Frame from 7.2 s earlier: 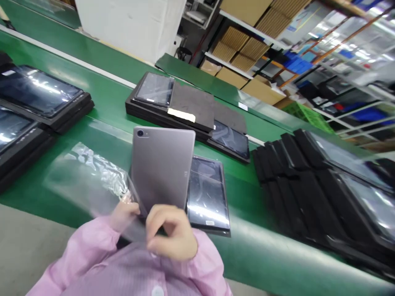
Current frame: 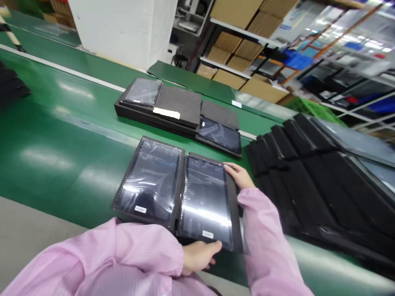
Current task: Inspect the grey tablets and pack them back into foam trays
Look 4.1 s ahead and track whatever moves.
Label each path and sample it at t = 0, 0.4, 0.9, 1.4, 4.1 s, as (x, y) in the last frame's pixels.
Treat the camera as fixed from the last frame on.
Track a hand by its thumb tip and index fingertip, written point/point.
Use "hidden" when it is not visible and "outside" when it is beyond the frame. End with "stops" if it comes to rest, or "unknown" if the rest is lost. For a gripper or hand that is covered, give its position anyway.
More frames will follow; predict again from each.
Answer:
grey tablet: (150, 181) (159, 180) (159, 180) (159, 180) hidden
black foam tray: (179, 193) (189, 194) stops
clear screen film with label: (150, 181) (159, 179) (160, 178) (167, 225) hidden
right hand: (219, 164)/(218, 164) (197, 154)/(196, 150) (176, 168)/(173, 171) (241, 278)/outside (216, 208)/(232, 213)

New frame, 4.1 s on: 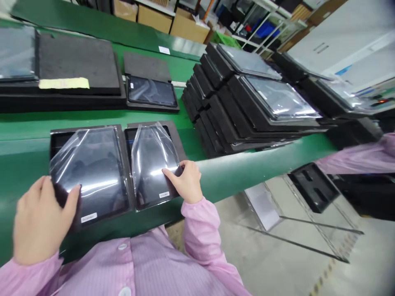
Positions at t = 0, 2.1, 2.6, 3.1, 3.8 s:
grey tablet: hidden (95, 158) (72, 168) (74, 182) (75, 197)
grey tablet: (151, 164) (76, 151) (58, 184) (65, 198) (57, 222)
right hand: (164, 170)/(178, 166) (98, 204)/(120, 162) unknown

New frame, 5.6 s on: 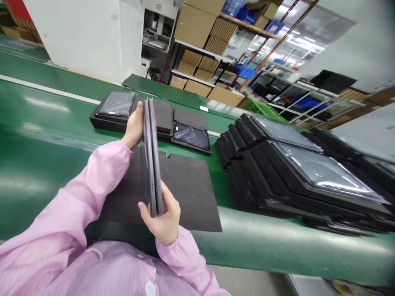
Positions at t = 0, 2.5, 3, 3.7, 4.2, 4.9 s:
grey tablet: hidden (160, 166) (156, 161) (156, 180) (151, 162) (159, 164)
grey tablet: hidden (169, 167) (165, 161) (166, 180) (158, 162) (169, 163)

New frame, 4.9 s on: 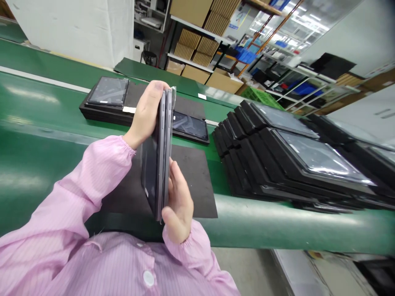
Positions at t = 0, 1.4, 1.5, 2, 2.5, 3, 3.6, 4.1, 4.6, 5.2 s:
grey tablet: (156, 156) (168, 164) (168, 164) (167, 165) (166, 162) (165, 161) (165, 174) (161, 184) (159, 189) (130, 165)
grey tablet: (167, 155) (183, 156) (183, 157) (181, 162) (177, 159) (178, 159) (177, 175) (172, 185) (169, 190) (137, 164)
left hand: (159, 78)/(169, 98) (184, 91)/(187, 108) (185, 91)/(187, 107) (189, 93)/(191, 107) (185, 91)/(186, 104) (184, 88)/(186, 104) (188, 140)/(190, 111) (180, 167)/(192, 119) (179, 155)/(189, 125) (96, 136)/(135, 129)
right hand: (160, 207)/(172, 163) (172, 188)/(180, 156) (172, 190)/(180, 156) (178, 179)/(180, 159) (174, 182)/(181, 159) (174, 185)/(183, 159) (177, 158)/(189, 127) (174, 155)/(185, 126) (177, 146)/(186, 134) (151, 152)/(158, 152)

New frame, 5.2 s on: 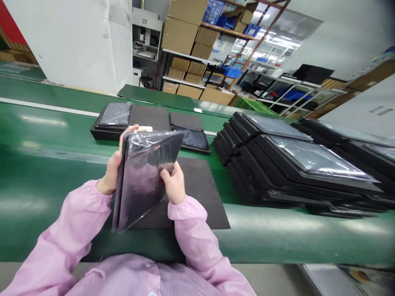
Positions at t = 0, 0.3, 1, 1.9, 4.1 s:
grey tablet: (142, 178) (155, 168) (155, 166) (148, 173) (146, 171)
grey tablet: (148, 177) (155, 168) (154, 165) (149, 171) (186, 182)
clear plastic film: (149, 175) (157, 166) (114, 190) (148, 171) hidden
left hand: (118, 155)/(146, 147) (141, 187)/(142, 164) (141, 186)/(142, 168) (138, 180)/(136, 170) (126, 194)/(130, 183)
right hand: (159, 166)/(164, 165) (169, 161)/(174, 159) (114, 226)/(115, 233) (169, 193)/(170, 186) (149, 186)/(145, 187)

